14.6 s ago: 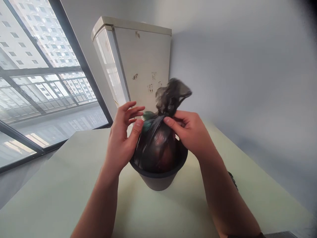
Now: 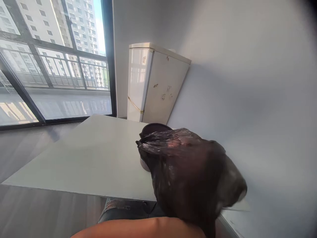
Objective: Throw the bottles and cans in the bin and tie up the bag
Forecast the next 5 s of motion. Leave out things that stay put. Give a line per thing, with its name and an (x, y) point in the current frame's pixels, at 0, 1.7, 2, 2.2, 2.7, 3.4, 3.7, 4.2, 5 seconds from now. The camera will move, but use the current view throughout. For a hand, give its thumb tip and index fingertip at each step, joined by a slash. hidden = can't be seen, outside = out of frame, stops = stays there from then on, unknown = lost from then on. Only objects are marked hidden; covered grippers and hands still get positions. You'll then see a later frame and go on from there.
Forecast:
empty black bin liner: hidden (193, 159) (150, 149) (146, 143) (148, 142) (158, 147) (159, 148) (158, 152) (153, 149)

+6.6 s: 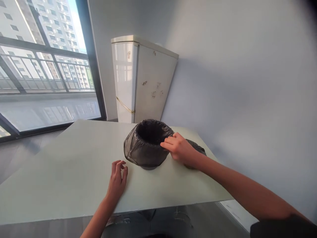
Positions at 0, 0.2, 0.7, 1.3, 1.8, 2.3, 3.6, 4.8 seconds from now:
small mauve waste bin with dark rim: (151, 146) (158, 131) (183, 125) (186, 127) stops
black trash bag filled with bottles and cans: (196, 150) (196, 150) (196, 150) (192, 154) (166, 150) (145, 140) (153, 134) (151, 134)
empty black bin liner: (149, 143) (156, 129) (183, 124) (188, 124) stops
left hand: (126, 167)/(126, 164) (127, 167)/(127, 164) (130, 166)/(130, 165) (134, 168)/(134, 168) (142, 179)/(144, 178) (143, 162)/(144, 151) (148, 147)/(150, 146) (150, 147)/(145, 140)
right hand: (169, 145)/(164, 148) (170, 130)/(168, 131) (193, 125)/(190, 124) (207, 158)/(203, 154) (166, 165)/(166, 161) (151, 156)/(148, 151) (163, 143)/(167, 147) (157, 143)/(157, 145)

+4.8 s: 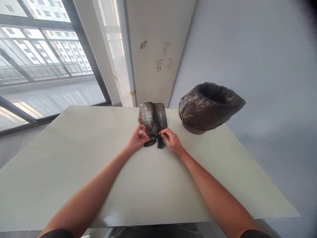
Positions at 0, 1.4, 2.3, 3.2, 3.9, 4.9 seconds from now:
black trash bag filled with bottles and cans: (153, 122) (153, 122) (156, 126) (155, 127) (158, 126) (151, 124)
left hand: (152, 140)/(145, 131) (144, 132)/(140, 127) (148, 140)/(148, 141) (144, 130)/(143, 133) (150, 136)/(148, 132) (132, 130)/(134, 124)
right hand: (161, 135)/(161, 137) (169, 130)/(169, 134) (166, 138)/(167, 129) (167, 131)/(167, 129) (173, 128)/(180, 118) (162, 139)/(159, 136)

